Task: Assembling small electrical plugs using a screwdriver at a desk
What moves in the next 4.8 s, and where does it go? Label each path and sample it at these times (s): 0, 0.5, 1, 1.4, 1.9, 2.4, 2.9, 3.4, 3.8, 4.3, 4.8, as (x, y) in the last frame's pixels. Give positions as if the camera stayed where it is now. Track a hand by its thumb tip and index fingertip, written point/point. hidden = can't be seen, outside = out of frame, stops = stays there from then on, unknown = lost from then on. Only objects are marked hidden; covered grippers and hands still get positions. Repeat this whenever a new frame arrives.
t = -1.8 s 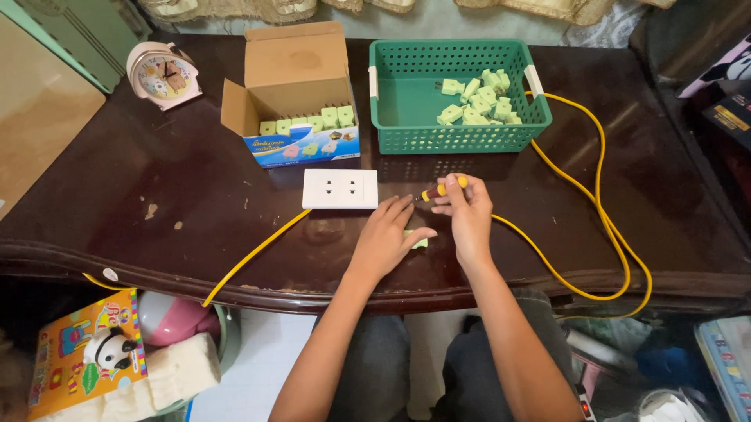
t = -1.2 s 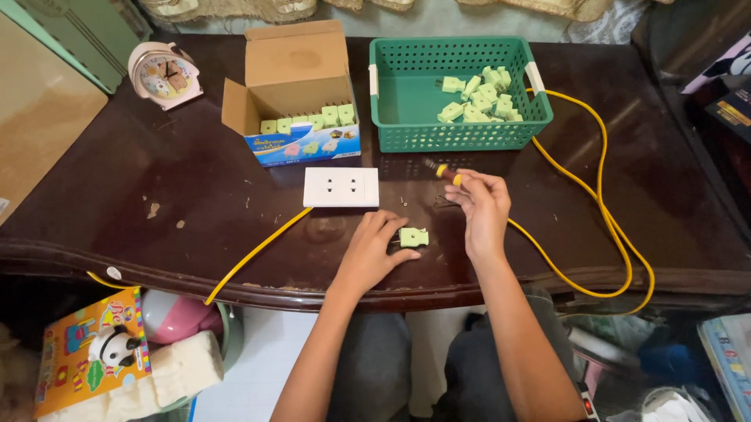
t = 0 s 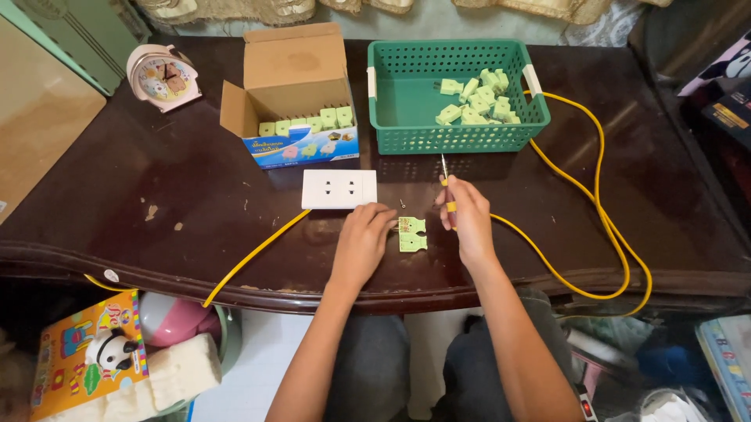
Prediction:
red and yellow screwdriver: (447, 191) (436, 193) (414, 204) (418, 208) (420, 208) (422, 211) (425, 206) stops
brass plug prong: hidden (401, 207) (378, 186) (384, 190) (389, 192) (389, 194) (392, 195) (395, 197) stops
left hand: (396, 223)/(396, 217) (398, 212)/(398, 216) (378, 196)/(373, 186) (384, 199)/(381, 189) (389, 201)/(387, 193) (390, 204)/(387, 195) (393, 206)/(391, 198) (395, 209)/(394, 200) stops
right hand: (452, 176)/(439, 181) (436, 184)/(427, 190) (411, 204)/(406, 201) (409, 211)/(406, 205) (411, 215)/(413, 201) (414, 217)/(420, 205) (417, 211)/(418, 208) (420, 221)/(425, 207) stops

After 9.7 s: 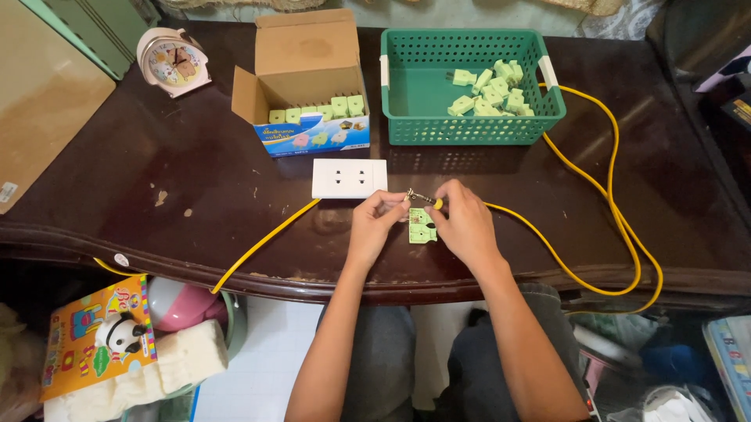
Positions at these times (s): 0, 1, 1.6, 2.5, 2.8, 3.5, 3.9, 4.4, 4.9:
red and yellow screwdriver: (440, 204) (446, 201) (434, 206) (437, 196) (439, 199) (440, 197) (447, 196) (448, 193) (450, 191)
brass plug prong: (408, 195) (409, 196) (402, 192) (402, 190) (403, 192) (404, 194) (392, 203) hidden hidden
left hand: (410, 205)/(407, 196) (410, 206)/(408, 196) (402, 202)/(400, 193) (404, 201)/(401, 193) (405, 203)/(402, 195) (405, 203)/(403, 195) (388, 210)/(390, 206) (410, 222)/(404, 222) (402, 209)/(398, 215)
right hand: (431, 214)/(441, 199) (435, 205)/(439, 194) (424, 212)/(425, 200) (427, 207)/(434, 192) (430, 208)/(436, 195) (429, 207)/(434, 195) (435, 205)/(443, 193) (435, 203)/(444, 191) (435, 197)/(445, 186)

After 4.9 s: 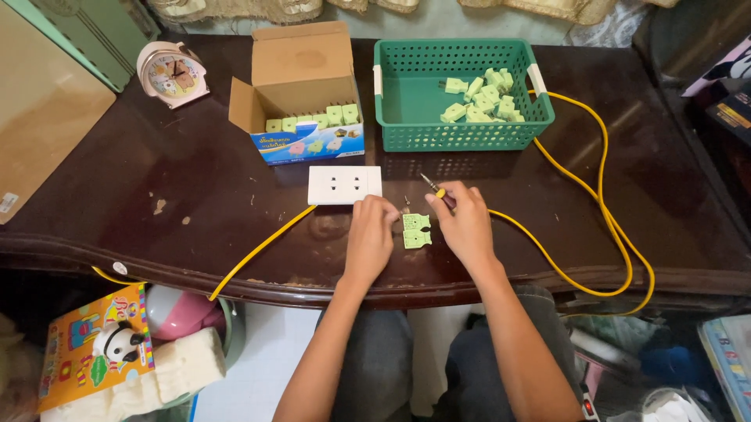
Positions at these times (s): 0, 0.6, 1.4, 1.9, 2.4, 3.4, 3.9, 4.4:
red and yellow screwdriver: (444, 195) (426, 202) stops
brass plug prong: (397, 216) (394, 181) (396, 191) (397, 193) stops
left hand: (397, 213)/(393, 219) (389, 187)/(387, 179) (395, 200)/(394, 193) (397, 201)/(395, 193) stops
right hand: (429, 201)/(439, 191) (415, 207)/(415, 204) (420, 215)/(425, 202) (413, 214)/(424, 197) (422, 209)/(427, 209) (419, 219)/(427, 205) (419, 209)/(424, 204) (421, 213)/(428, 206)

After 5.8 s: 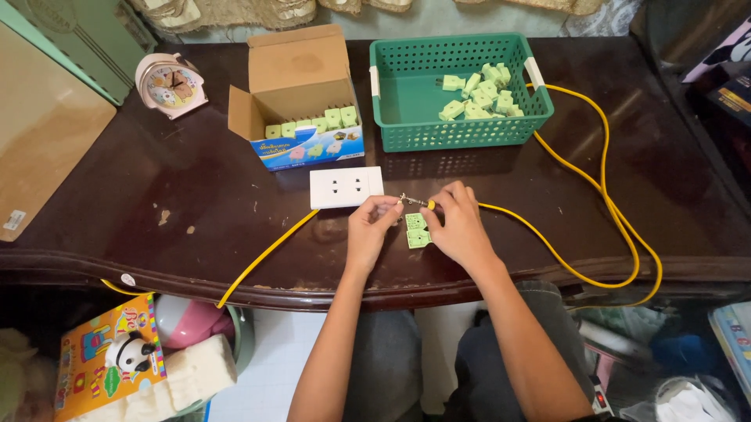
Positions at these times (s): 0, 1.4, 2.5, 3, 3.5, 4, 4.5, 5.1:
red and yellow screwdriver: (433, 205) (435, 208) (434, 210) (435, 207) (436, 208) (435, 207) (436, 205) (481, 178)
right hand: (423, 213)/(431, 208) (425, 216)/(432, 207) (422, 222)/(433, 205) (426, 218)/(431, 209) (428, 220)/(435, 209) (425, 216)/(431, 204) (431, 218)/(434, 203) (471, 189)/(483, 175)

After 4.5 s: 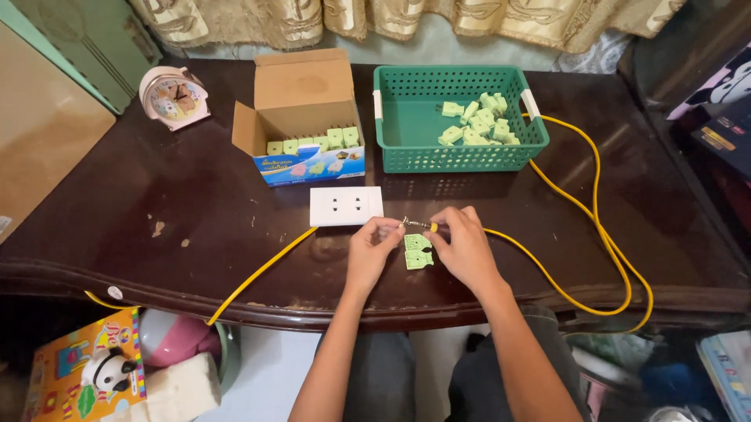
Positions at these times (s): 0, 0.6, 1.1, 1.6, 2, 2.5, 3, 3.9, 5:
red and yellow screwdriver: (435, 227) (478, 202) (478, 201) (484, 204) stops
left hand: (402, 230)/(400, 224) (401, 231)/(399, 223) (397, 227)/(396, 224) (398, 228)/(393, 216) (403, 233)/(397, 214) (400, 231)/(394, 214) (400, 229)/(398, 218) (391, 244)/(384, 246) (394, 231)/(391, 234)
right hand: (429, 240)/(433, 225) (468, 212)/(480, 199) (468, 208)/(479, 195) (454, 225)/(459, 223) (426, 228)/(430, 225) (427, 228)/(430, 226) (434, 226)/(435, 223) (437, 227)/(437, 227) (435, 240)/(436, 242)

